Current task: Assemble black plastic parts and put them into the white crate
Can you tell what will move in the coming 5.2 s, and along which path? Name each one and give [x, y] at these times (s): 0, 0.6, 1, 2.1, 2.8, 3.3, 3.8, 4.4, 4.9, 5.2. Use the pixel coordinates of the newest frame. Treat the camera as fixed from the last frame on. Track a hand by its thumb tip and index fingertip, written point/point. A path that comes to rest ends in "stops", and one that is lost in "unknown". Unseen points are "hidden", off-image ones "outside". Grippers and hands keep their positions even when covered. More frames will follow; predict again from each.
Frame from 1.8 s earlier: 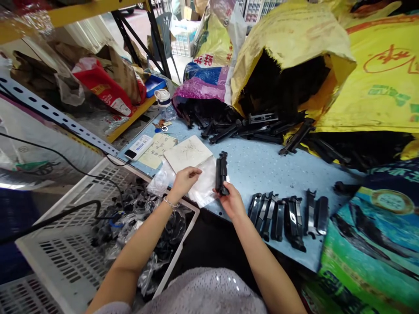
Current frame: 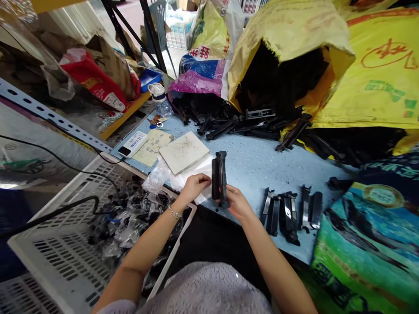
black plastic part pair: [219, 179] [218, 197] [216, 202] [171, 222] hidden hidden hidden hidden hidden hidden
black plastic part pair: [270, 212] [270, 212] [270, 212] [264, 209] [214, 172] [217, 189] [206, 194] [202, 189] [160, 234] hidden
small clear plastic bag: [206, 185] [210, 178] [209, 180] [171, 220] hidden hidden hidden hidden hidden hidden
small clear plastic bag: hidden hidden hidden hidden [206, 183] [214, 180] [206, 185] [202, 183] [160, 230] hidden
left hand: [208, 181]/[207, 181] [201, 195]/[213, 178] [191, 199]/[206, 180] [169, 224]/[170, 227] [201, 176]/[203, 176] [205, 202]/[220, 188] [200, 211]/[218, 203] [199, 205]/[208, 202] [152, 249]/[160, 246] [193, 231]/[198, 225]
right hand: [223, 188]/[220, 191] [218, 202]/[214, 205] [218, 208]/[212, 209] [268, 218]/[270, 212] [216, 182]/[214, 181] [217, 200]/[213, 200] [210, 204]/[209, 192] [212, 189]/[209, 190] [220, 193]/[215, 188] [223, 185]/[217, 183]

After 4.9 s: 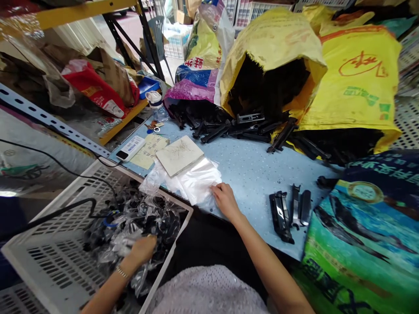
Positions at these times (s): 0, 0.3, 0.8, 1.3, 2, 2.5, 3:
black plastic part pair: [281, 216] [281, 216] [277, 220] [236, 177] [260, 185] [244, 202] [163, 235]
small clear plastic bag: [204, 185] [207, 185] [212, 180] [215, 188] [229, 194] [237, 193] [162, 232]
left hand: [148, 251]/[156, 247] [189, 231]/[193, 226] [215, 182]/[213, 186] [224, 185]/[219, 179] [216, 184]/[226, 178] [237, 228]/[253, 211] [160, 255]/[163, 251]
right hand: [215, 193]/[209, 189] [216, 186]/[211, 184] [280, 206]/[266, 204] [232, 186]/[225, 186] [259, 197]/[251, 196] [237, 209]/[232, 211] [310, 209]/[293, 195]

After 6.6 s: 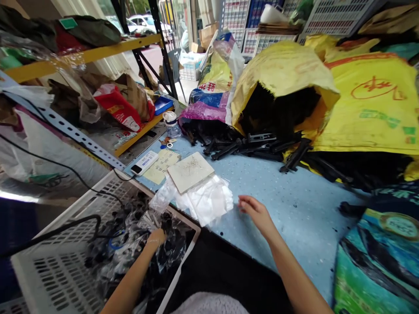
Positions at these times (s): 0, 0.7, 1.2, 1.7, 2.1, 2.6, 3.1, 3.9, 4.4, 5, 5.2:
black plastic part pair: hidden [261, 185] [261, 204] [285, 242] [293, 251] stops
black plastic part pair: hidden hidden hidden hidden [282, 202] [272, 203] [303, 240] stops
black plastic part pair: hidden hidden hidden hidden hidden hidden hidden [258, 189] [269, 199] [284, 223] [291, 234]
black plastic part pair: hidden hidden hidden hidden hidden hidden hidden hidden hidden [250, 196] [235, 198]
left hand: [170, 234]/[167, 233] [261, 191]/[251, 175] [262, 188]/[258, 197] [287, 249]/[286, 223] [273, 202]/[268, 195] [267, 198]/[265, 200] [272, 198]/[255, 179] [254, 189]/[252, 182] [259, 189]/[261, 186] [256, 190]/[251, 177] [243, 194]/[238, 190]
right hand: [242, 202]/[238, 197] [258, 196]/[256, 185] [265, 210]/[260, 219] [271, 176]/[266, 170] [286, 192]/[278, 188] [265, 217]/[262, 229] [289, 204]/[285, 199] [265, 207]/[263, 217] [270, 189]/[262, 191] [258, 216]/[259, 224] [269, 195]/[266, 200]

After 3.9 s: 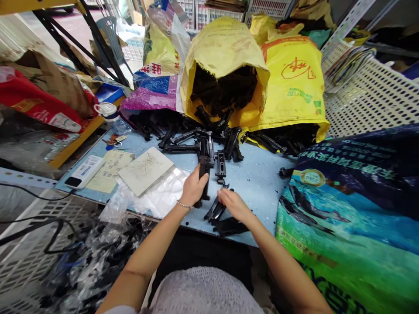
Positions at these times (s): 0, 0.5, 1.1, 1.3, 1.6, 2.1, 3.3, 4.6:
black plastic part pair: [204, 177] [213, 184] [219, 203] [222, 210] stops
black plastic part pair: hidden hidden [206, 182] [196, 187] [207, 205] hidden [209, 201] [209, 201]
black plastic part pair: hidden hidden hidden hidden [241, 152] [219, 192] [225, 179] [198, 241]
left hand: [208, 176]/[207, 168] [211, 174]/[216, 170] [207, 176]/[205, 165] [201, 182]/[198, 178] [206, 195]/[201, 191] [226, 188]/[228, 183] [209, 178]/[234, 183] [197, 218]/[207, 235]
right hand: [219, 190]/[220, 199] [222, 172]/[217, 175] [212, 200]/[215, 206] [222, 177]/[222, 182] [247, 154]/[245, 156] [235, 188]/[233, 186] [235, 187]/[232, 197] [222, 227]/[211, 215]

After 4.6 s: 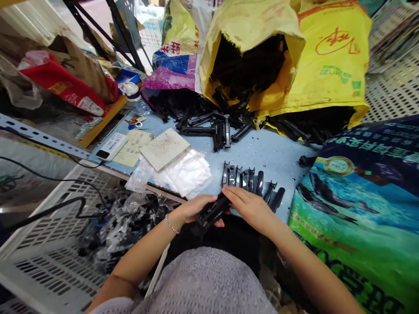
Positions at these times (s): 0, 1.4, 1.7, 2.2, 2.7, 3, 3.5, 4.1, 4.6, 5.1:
black plastic part pair: [228, 175] [228, 175] [228, 175] [228, 175] [228, 175] [228, 175] [228, 175] [217, 181] [204, 169] [196, 167]
black plastic part pair: [213, 212] [214, 167] [215, 170] [216, 192] [216, 193] [211, 191] [187, 193] [155, 219] hidden hidden
small clear plastic bag: hidden [192, 172] [196, 174] [195, 173] [193, 173] [191, 179] [184, 187] [155, 217] hidden hidden
left hand: [213, 191]/[221, 209] [193, 174]/[189, 171] [186, 178]/[196, 171] [191, 176]/[196, 173] [184, 181]/[192, 165] [179, 185]/[188, 166] [186, 221]/[203, 202] [154, 216]/[152, 221] [188, 169]/[187, 170] [177, 168]/[186, 160]
right hand: [238, 202]/[227, 191] [210, 179]/[211, 178] [215, 181]/[213, 181] [218, 203]/[215, 209] [217, 203]/[214, 210] [214, 201]/[212, 206] [191, 205]/[189, 208] [228, 187]/[228, 183] [208, 180]/[204, 178] [201, 179]/[198, 176]

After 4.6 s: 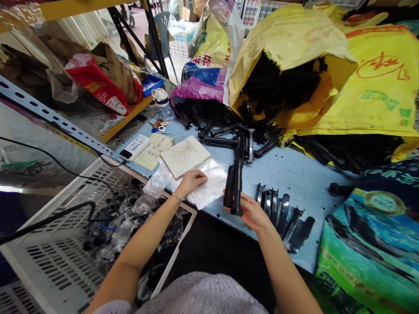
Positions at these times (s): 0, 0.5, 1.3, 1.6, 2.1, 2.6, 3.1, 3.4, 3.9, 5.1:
black plastic part pair: [280, 212] [280, 212] [280, 212] [280, 212] [280, 212] [280, 212] [280, 212] [280, 212] [277, 218] [232, 177]
black plastic part pair: [264, 200] [264, 200] [264, 200] [264, 200] [248, 199] [221, 180] [220, 198] [222, 197] [144, 215] hidden
black plastic part pair: [234, 187] [223, 182] [218, 189] [188, 213] hidden hidden hidden hidden hidden hidden
small clear plastic bag: [209, 185] [208, 183] [218, 181] [185, 207] hidden hidden hidden hidden hidden hidden
small clear plastic bag: hidden hidden hidden hidden [211, 186] [211, 185] [213, 178] [218, 188] [144, 211] hidden
left hand: [207, 180]/[206, 180] [197, 177]/[206, 170] [215, 213]/[223, 196] [188, 240]/[198, 231] [200, 205]/[201, 202] [209, 181]/[210, 182] [202, 185]/[211, 170] [217, 232]/[231, 220] [148, 230]/[148, 231] [200, 179]/[209, 171]
right hand: [231, 197]/[226, 193] [223, 194]/[219, 190] [219, 202]/[218, 195] [243, 206]/[239, 204] [254, 207]/[255, 196] [224, 191]/[220, 189] [223, 207]/[221, 208] [222, 212]/[217, 207] [296, 210]/[271, 198] [231, 189]/[226, 192]

